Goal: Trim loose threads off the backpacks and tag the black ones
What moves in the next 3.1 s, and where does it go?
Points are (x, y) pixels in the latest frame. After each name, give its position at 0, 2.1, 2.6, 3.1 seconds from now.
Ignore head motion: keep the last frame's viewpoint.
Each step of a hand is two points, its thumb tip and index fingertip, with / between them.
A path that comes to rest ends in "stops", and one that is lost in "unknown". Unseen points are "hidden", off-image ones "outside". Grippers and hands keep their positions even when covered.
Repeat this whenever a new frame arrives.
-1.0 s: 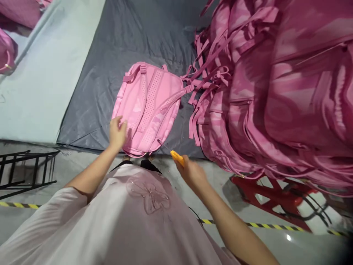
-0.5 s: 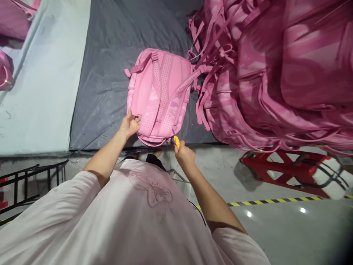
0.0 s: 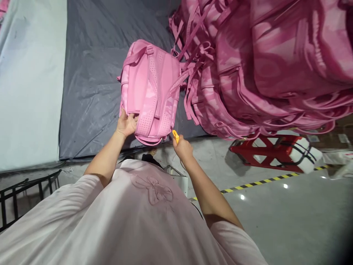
pink backpack: (151, 92) (164, 99) (155, 95) (146, 92)
yellow thread trimmer: (175, 136) hidden (157, 140) (181, 102)
left hand: (122, 106)/(139, 108) (167, 107)/(163, 109) (157, 88)/(145, 97) (132, 78)/(129, 94)

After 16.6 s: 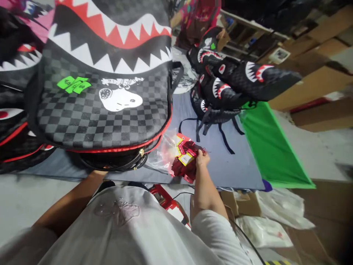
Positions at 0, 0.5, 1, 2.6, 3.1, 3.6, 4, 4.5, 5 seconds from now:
bundle of red hang tags: hidden (207, 149) (227, 174) (82, 153) (79, 150) (88, 150) (90, 146) stops
single red hang tag with yellow label: hidden hidden hidden hidden hidden hidden (82, 165) (91, 171) (96, 169)

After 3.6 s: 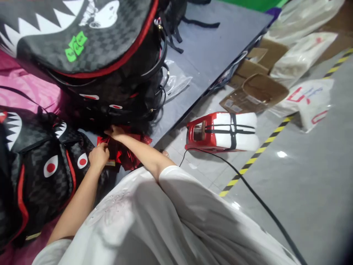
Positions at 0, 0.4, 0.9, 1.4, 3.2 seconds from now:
single red hang tag with yellow label: hidden (133, 155) (143, 155) (144, 152) (151, 136)
left hand: (107, 149)/(107, 147) (130, 142)/(131, 140) (142, 140)/(143, 138) (137, 136)/(139, 133) (150, 119)/(152, 116)
right hand: (107, 133)/(111, 129) (151, 122)/(154, 118) (154, 115)/(153, 114) (155, 111)/(154, 111) (158, 114)/(158, 113)

